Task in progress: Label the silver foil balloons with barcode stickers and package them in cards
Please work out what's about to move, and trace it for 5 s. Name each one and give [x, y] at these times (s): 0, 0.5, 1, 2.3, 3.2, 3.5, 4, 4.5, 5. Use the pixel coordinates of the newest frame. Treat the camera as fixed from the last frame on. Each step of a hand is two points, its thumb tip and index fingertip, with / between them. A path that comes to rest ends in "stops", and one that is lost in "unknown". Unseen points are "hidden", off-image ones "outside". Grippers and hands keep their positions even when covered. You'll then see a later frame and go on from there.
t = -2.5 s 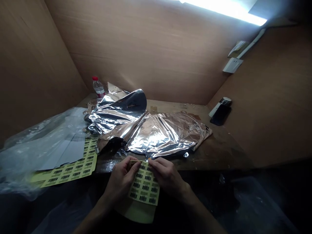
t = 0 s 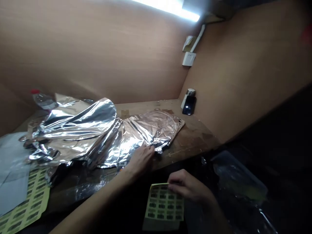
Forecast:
small yellow barcode sticker sheet: [165, 205] [161, 161] [159, 145] [118, 198] [124, 204] [124, 206] [140, 196] [168, 182] [158, 166]
silver foil balloon: [144, 135] [114, 137] [70, 140] [73, 137] stops
silver foil balloon: hidden hidden [136, 139] [136, 139] [136, 139] [136, 139] [136, 139] [146, 132] [149, 130]
right hand: [169, 187]/[172, 192] [161, 148]/[163, 150] [163, 135]/[163, 140] [122, 174]/[116, 173] [128, 171]/[126, 173] [118, 165]/[121, 164] [149, 180]/[152, 188] [176, 173]/[177, 177] [162, 150]/[157, 148]

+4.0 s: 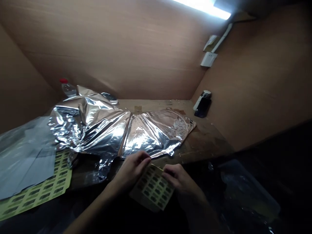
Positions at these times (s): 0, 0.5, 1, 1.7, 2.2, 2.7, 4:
small yellow barcode sticker sheet: [154, 189] [181, 181] [170, 163] [172, 158] [176, 157] [178, 154] [137, 196]
silver foil balloon: [156, 133] [161, 129] [164, 128] [159, 128] [150, 127] [97, 124] [92, 129]
left hand: [151, 158]/[151, 162] [169, 139]/[165, 143] [174, 141]/[168, 135] [172, 133]/[166, 133] [143, 101]/[138, 110] [100, 123]/[101, 120] [133, 188]/[138, 188]
right hand: [163, 175]/[165, 184] [190, 173]/[190, 177] [174, 149]/[169, 146] [176, 146]/[176, 150] [177, 142]/[178, 146] [182, 143]/[184, 149] [136, 155]/[138, 157]

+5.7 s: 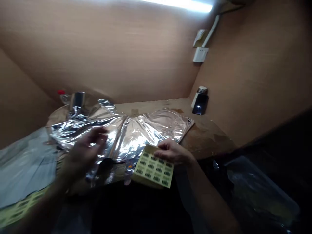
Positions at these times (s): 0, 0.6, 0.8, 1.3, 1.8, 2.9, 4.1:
small yellow barcode sticker sheet: [154, 168] [122, 187] [119, 190] [123, 193] [120, 207] [127, 213] [186, 150]
right hand: [155, 154]/[159, 158] [141, 169]/[133, 164] [138, 169]/[132, 165] [135, 170]/[131, 171] [134, 178]/[126, 177] [137, 186]/[138, 185] [197, 140]/[196, 145]

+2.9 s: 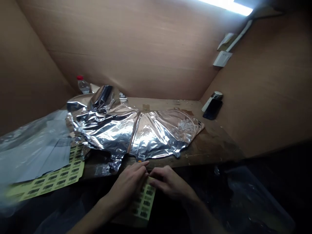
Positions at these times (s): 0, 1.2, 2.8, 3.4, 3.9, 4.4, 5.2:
small yellow barcode sticker sheet: [142, 203] [200, 152] [185, 160] [180, 179] [154, 183] [152, 174] [140, 188]
silver foil balloon: [162, 133] [164, 129] [147, 124] [100, 119] stops
left hand: [145, 172]/[147, 175] [187, 142]/[185, 139] [134, 105]/[131, 110] [153, 166]/[155, 151] [153, 177]/[153, 159] [147, 171]/[148, 169] [137, 170]/[138, 174]
right hand: [153, 180]/[152, 178] [213, 143]/[211, 148] [187, 140]/[185, 141] [188, 156]/[186, 161] [163, 179]/[159, 159] [159, 170]/[154, 167] [149, 174]/[144, 175]

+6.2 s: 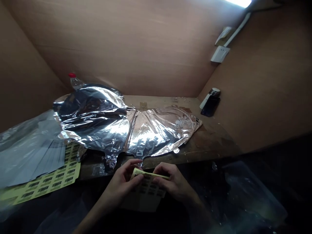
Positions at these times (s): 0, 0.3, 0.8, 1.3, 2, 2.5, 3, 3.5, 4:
small yellow barcode sticker sheet: [147, 190] [156, 187] [179, 179] [188, 182] [187, 163] [195, 166] [147, 176] [146, 195] [158, 180]
silver foil balloon: [160, 131] [160, 131] [160, 131] [161, 127] [157, 130] [93, 115] stops
left hand: [143, 175]/[143, 163] [152, 170]/[147, 157] [173, 151]/[168, 152] [187, 143]/[187, 141] [167, 117]/[163, 116] [135, 145]/[134, 137] [143, 160]/[146, 162] [135, 187]/[144, 187] [154, 162]/[156, 164]
right hand: [154, 181]/[154, 179] [163, 175]/[163, 169] [184, 166]/[183, 173] [193, 170]/[193, 176] [187, 142]/[185, 143] [197, 152]/[198, 158] [155, 166]/[148, 161] [142, 152]/[143, 154] [164, 175]/[165, 178]

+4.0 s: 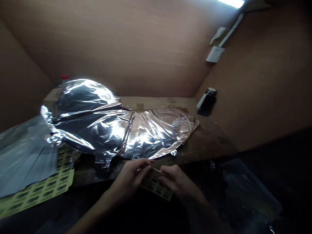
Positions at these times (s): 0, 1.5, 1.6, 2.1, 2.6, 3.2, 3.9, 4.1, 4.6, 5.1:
small yellow barcode sticker sheet: [156, 184] [183, 162] [175, 180] [158, 153] [152, 176] [155, 167] [137, 191] outside [143, 213] [181, 198]
silver foil balloon: [157, 132] hidden hidden [116, 126] [88, 118] stops
silver foil balloon: hidden [179, 130] [179, 130] [179, 130] [179, 130] [179, 130] [179, 130] [179, 130] [179, 130] [166, 130]
right hand: [161, 179]/[163, 181] [187, 151]/[190, 155] [196, 178]/[195, 183] [160, 136]/[163, 141] [157, 161]/[159, 163] [154, 160]/[150, 157] [145, 181]/[141, 182] [149, 156]/[150, 159] [142, 166]/[146, 166] [187, 195]/[189, 198]

